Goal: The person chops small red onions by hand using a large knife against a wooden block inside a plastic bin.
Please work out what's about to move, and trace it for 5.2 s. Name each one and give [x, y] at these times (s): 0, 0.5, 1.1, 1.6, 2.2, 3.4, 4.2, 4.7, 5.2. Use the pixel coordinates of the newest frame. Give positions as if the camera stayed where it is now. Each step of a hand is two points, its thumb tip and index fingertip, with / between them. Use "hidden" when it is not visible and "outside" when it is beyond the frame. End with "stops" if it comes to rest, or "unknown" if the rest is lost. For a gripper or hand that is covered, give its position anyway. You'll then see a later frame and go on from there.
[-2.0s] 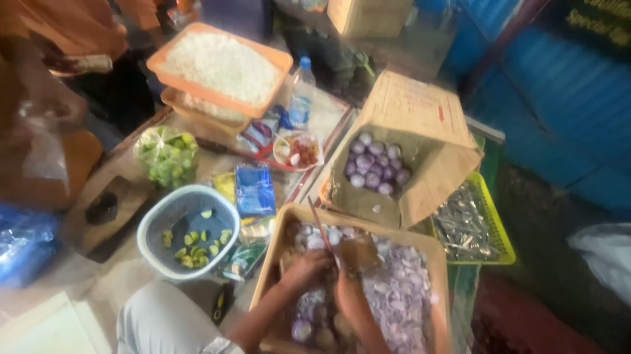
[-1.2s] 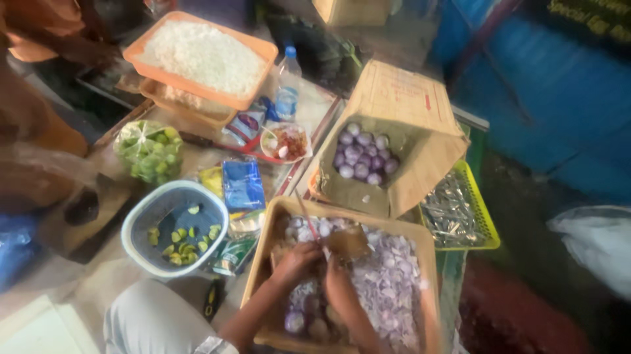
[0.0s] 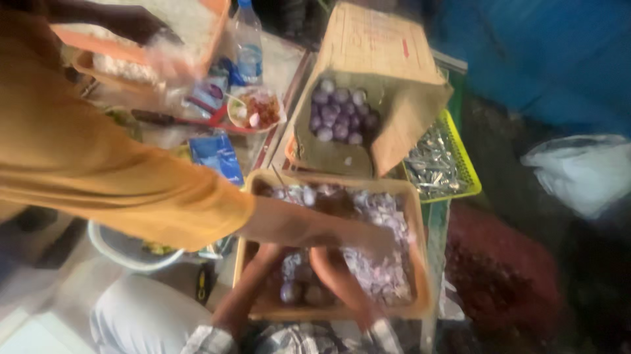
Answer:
large knife with red-streaked blade: [285, 189] [285, 192] [298, 213] [290, 203] [295, 205] [371, 245] [341, 224] [355, 222] [316, 223]
small peeled red onion: hidden hidden hidden hidden hidden hidden [323, 280] [311, 239] [309, 225]
left hand: [302, 241]/[307, 231] [304, 236]/[309, 227] [294, 238]/[298, 227] [294, 236]/[299, 228] [296, 243]/[303, 233] [320, 285]/[325, 272] [329, 284]/[325, 265] [314, 247]/[313, 224] [308, 235]/[309, 230]
right hand: [315, 239]/[317, 231] [314, 240]/[316, 230] [313, 238]/[316, 223] [315, 241]/[314, 221] [315, 244]/[316, 242] [368, 266]/[370, 267] [350, 257]/[356, 246] [354, 259]/[354, 258] [319, 246]/[321, 226]

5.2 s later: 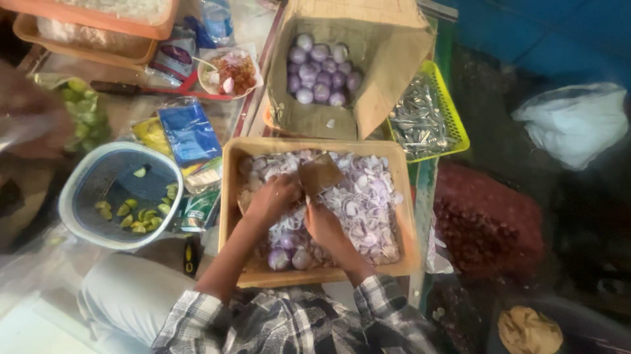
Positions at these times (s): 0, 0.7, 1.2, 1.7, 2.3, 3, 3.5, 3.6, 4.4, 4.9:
large knife with red-streaked blade: [303, 189] [304, 190] [300, 185] [292, 174] [295, 182] stops
small peeled red onion: [295, 192] [296, 192] [295, 190] [296, 185] [294, 188] [286, 188] [281, 188] [284, 187] [283, 196] [284, 190]
left hand: [294, 202]/[294, 196] [298, 204]/[300, 193] [297, 203]/[299, 196] [297, 200]/[295, 190] [292, 202]/[294, 189] [280, 201]/[284, 189] [277, 202]/[285, 190] [275, 205]/[283, 192] [276, 203]/[284, 190] [276, 199]/[284, 188]
right hand: [306, 212]/[308, 192] [306, 205]/[311, 183] [304, 208]/[307, 185] [309, 204]/[306, 179] [306, 206]/[304, 207] [305, 205]/[304, 195] [304, 208]/[303, 196] [304, 206]/[300, 185] [304, 204]/[294, 179] [303, 208]/[300, 187]

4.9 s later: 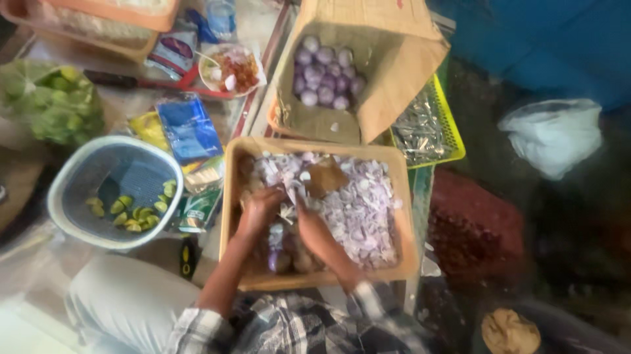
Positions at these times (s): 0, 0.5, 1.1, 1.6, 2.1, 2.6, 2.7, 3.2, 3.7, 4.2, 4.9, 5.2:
large knife with red-streaked blade: [289, 187] [280, 176] [279, 179] [289, 192] [284, 185] [305, 187] [305, 191] [286, 186] [277, 179] [353, 205] [359, 216] [362, 215]
left hand: [274, 206]/[283, 195] [276, 208]/[285, 194] [282, 212]/[283, 197] [276, 197]/[283, 189] [275, 199]/[282, 191] [285, 205]/[288, 192] [286, 205]/[287, 196] [286, 207]/[287, 196] [283, 203]/[290, 191] [300, 231]/[304, 225] [288, 256]/[284, 253] [302, 261]/[301, 254]
right hand: [300, 215]/[298, 194] [300, 217]/[300, 193] [304, 213]/[302, 196] [306, 211]/[297, 215] [307, 212]/[299, 230] [317, 227]/[322, 219] [320, 232]/[325, 225] [307, 209]/[305, 224] [303, 210]/[298, 212] [348, 235]/[354, 228] [350, 241]/[354, 245] [349, 242]/[352, 245]

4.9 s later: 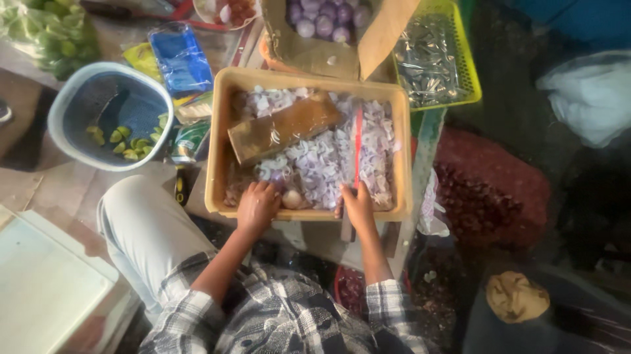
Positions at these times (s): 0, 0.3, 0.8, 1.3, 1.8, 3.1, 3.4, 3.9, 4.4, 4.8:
large knife with red-streaked blade: [353, 162] [357, 162] [363, 161] [354, 158] [324, 148] [289, 145] [257, 122] [261, 129] [282, 122] [276, 123]
small peeled red onion: [276, 185] [274, 186] [272, 188] [283, 188] [278, 180] [258, 145] [256, 143] [263, 146] [253, 150] [273, 163]
left hand: [278, 198]/[274, 196] [293, 206]/[293, 199] [303, 195]/[299, 193] [288, 197]/[280, 181] [287, 189]/[284, 180] [265, 160]/[255, 137] [256, 153]/[256, 141] [257, 157]/[259, 146] [246, 143]/[255, 140] [259, 148]/[276, 156]
right hand: [342, 187]/[347, 192] [342, 189]/[346, 192] [347, 187]/[351, 189] [341, 184]/[352, 181] [323, 181]/[328, 186] [293, 187]/[298, 186] [274, 177]/[280, 147] [272, 178]/[286, 158] [284, 179]/[290, 181] [279, 179]/[282, 180]

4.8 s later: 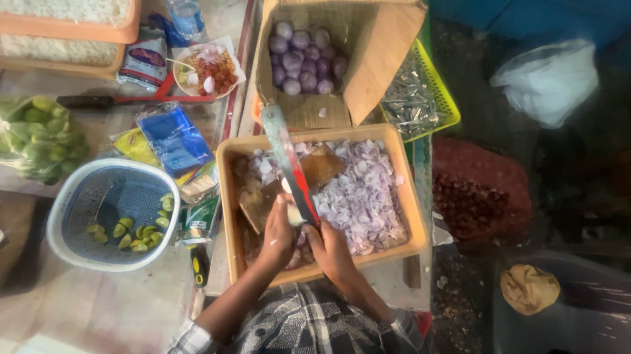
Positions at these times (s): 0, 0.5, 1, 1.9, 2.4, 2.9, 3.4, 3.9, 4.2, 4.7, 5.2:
large knife with red-streaked blade: [292, 172] [321, 197] [412, 207] [293, 187] [281, 179] [277, 170] [284, 179] [285, 181] [279, 180] [271, 175] [274, 174]
small peeled red onion: [295, 211] [291, 218] [276, 208] [289, 199] [287, 196] stops
left hand: [279, 200]/[296, 204] [279, 207]/[291, 209] [289, 213]/[269, 203] [286, 207]/[293, 196] [286, 209]/[290, 194] [281, 203]/[287, 194] [279, 205]/[287, 193] [279, 206]/[285, 196] [275, 204]/[281, 197] [274, 206]/[280, 196] [275, 204]/[283, 192]
right hand: [306, 228]/[309, 228] [331, 241]/[333, 237] [393, 251]/[409, 238] [301, 209]/[301, 186] [297, 207]/[298, 191] [294, 215]/[298, 186] [299, 207]/[296, 181] [292, 215]/[294, 183] [299, 211]/[292, 182] [303, 217]/[299, 187] [300, 214]/[299, 185]

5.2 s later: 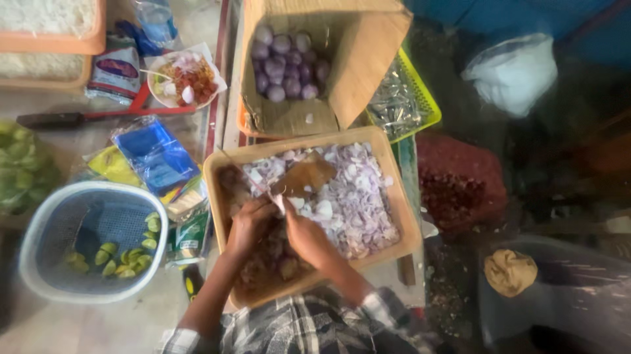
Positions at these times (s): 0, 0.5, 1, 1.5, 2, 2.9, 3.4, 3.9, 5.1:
large knife with red-streaked blade: [261, 185] [264, 184] [261, 187] [263, 189] [272, 185] [347, 171] [284, 193] [280, 195] [275, 194]
peeled red onion piece: hidden hidden hidden hidden hidden [298, 207] [276, 205] stops
left hand: [266, 216]/[273, 204] [265, 214]/[272, 203] [264, 216]/[272, 206] [264, 224]/[268, 212] [301, 256]/[299, 244] [298, 220]/[286, 195] [274, 212]/[276, 198] [280, 218]/[280, 208] [275, 220]/[276, 205]
right hand: [292, 223]/[288, 194] [292, 223]/[289, 193] [289, 225]/[286, 193] [291, 229]/[286, 199] [290, 216]/[289, 188] [357, 227]/[364, 206] [294, 219]/[293, 188] [292, 219]/[288, 191] [288, 216]/[283, 194]

